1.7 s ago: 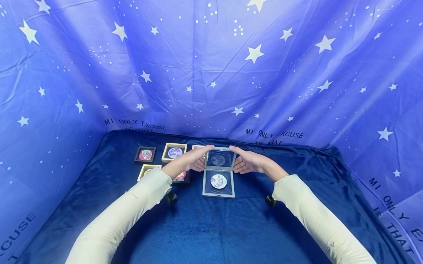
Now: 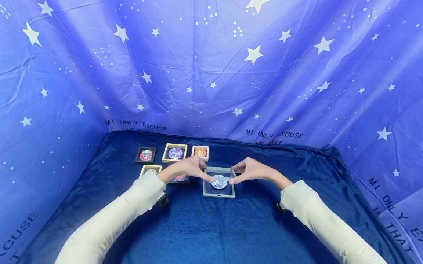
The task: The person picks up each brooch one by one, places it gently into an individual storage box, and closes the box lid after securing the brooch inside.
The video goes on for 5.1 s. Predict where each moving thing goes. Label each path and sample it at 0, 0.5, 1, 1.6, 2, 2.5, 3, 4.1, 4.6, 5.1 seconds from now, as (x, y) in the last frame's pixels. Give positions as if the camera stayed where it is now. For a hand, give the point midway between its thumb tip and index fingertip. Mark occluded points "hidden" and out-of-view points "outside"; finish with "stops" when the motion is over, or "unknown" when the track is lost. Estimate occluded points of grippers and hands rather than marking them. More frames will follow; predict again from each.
left hand: (215, 174) (215, 182) (214, 186) stops

